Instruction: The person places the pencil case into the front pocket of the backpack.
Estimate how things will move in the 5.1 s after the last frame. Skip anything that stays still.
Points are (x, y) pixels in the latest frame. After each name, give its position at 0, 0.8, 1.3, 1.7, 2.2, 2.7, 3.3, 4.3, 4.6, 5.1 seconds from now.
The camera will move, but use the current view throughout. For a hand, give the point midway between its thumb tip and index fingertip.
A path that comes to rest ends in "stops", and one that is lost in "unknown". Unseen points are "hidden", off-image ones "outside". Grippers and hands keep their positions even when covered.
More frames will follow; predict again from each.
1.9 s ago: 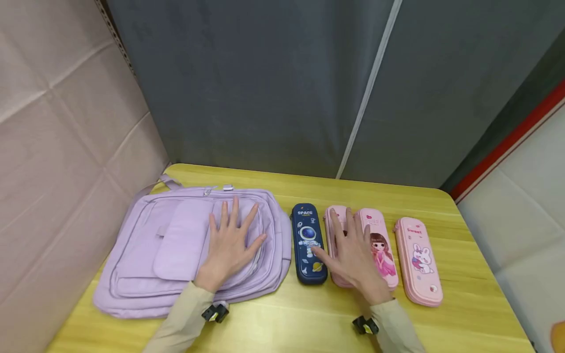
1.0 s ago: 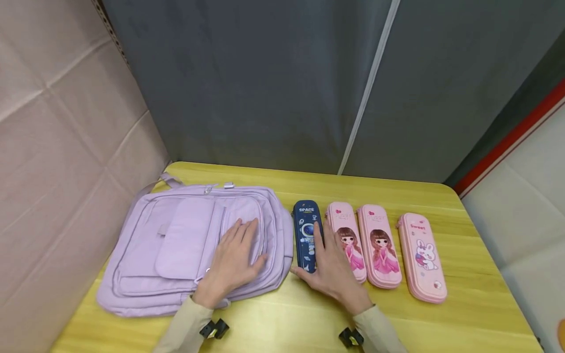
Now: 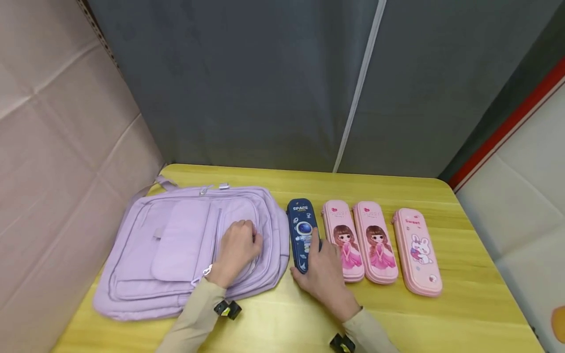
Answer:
navy astronaut pencil case: (304, 237) (309, 225) (310, 222) (289, 231) (267, 244) (264, 242) (255, 245) (242, 246) (240, 246) (235, 244)
left hand: (253, 238) (236, 220) (237, 215) (234, 213) (230, 211) (225, 211) (227, 211) (217, 209) (213, 209) (200, 212)
right hand: (304, 252) (320, 239) (324, 238) (311, 246) (289, 250) (289, 245) (274, 245) (265, 243) (259, 241) (254, 241)

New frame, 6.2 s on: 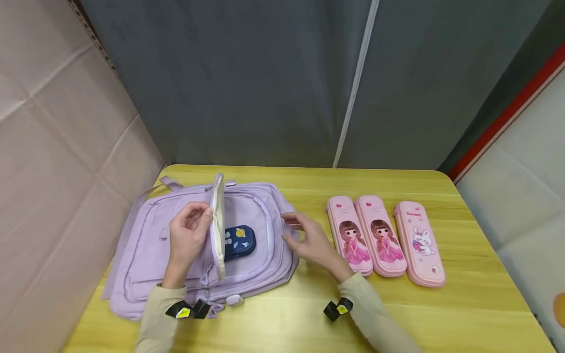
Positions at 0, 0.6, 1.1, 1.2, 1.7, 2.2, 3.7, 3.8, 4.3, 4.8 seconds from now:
pink princess pencil case: (350, 235) (350, 235) (350, 235) (350, 235) (346, 234) (341, 226) (300, 212) (294, 215) (276, 220) (266, 219)
right hand: (282, 229) (319, 228) (339, 234) (342, 236) (342, 253) (351, 248) (328, 231) (324, 232) (307, 232) (297, 227)

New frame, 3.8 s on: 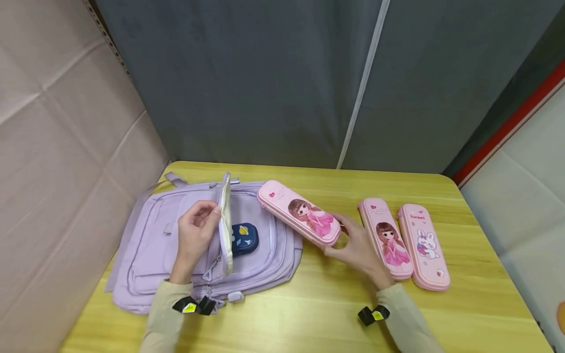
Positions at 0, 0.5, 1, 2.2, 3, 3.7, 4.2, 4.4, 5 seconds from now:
pink princess pencil case: (299, 213) (282, 217) (272, 216) (259, 208) (254, 206) (248, 207) stops
right hand: (327, 232) (310, 231) (300, 226) (288, 210) (277, 207) (266, 211) (260, 214) (263, 212) (291, 210)

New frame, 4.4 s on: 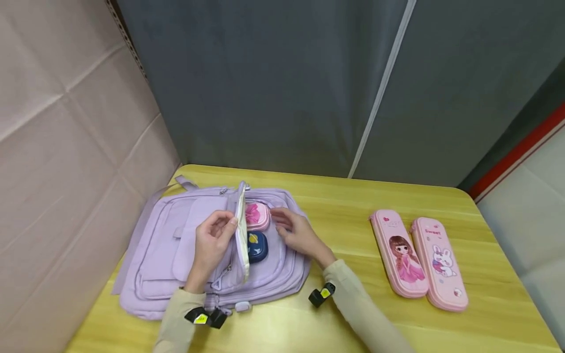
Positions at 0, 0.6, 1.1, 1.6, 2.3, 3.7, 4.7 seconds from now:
pink princess pencil case: (400, 253) (400, 253) (400, 253) (400, 253) (400, 253) (392, 246) (383, 235)
right hand: (274, 220) (302, 219) (318, 220) (341, 221) (371, 223) (392, 260) (394, 257)

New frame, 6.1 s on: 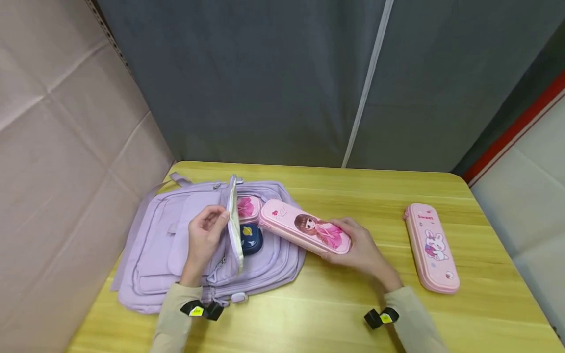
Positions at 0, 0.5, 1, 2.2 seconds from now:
pink princess pencil case: (305, 228) (281, 232) (268, 231) (254, 230)
left hand: (226, 214) (219, 208) (216, 202) (218, 202)
right hand: (325, 240) (303, 240) (290, 233) (275, 228)

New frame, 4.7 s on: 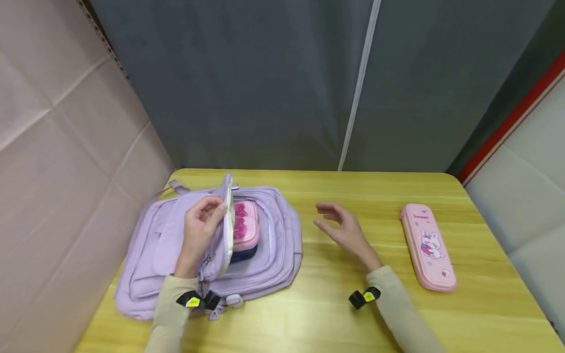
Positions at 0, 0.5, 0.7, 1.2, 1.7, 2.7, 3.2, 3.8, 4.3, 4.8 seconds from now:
pink bunny pencil case: (428, 247) (428, 247) (428, 247) (428, 247) (420, 235) (419, 228) (403, 221) (372, 211) (345, 202) (314, 200)
right hand: (316, 216) (356, 213) (385, 214) (419, 230) (428, 249) (438, 250) (425, 241) (394, 226) (367, 215) (335, 211)

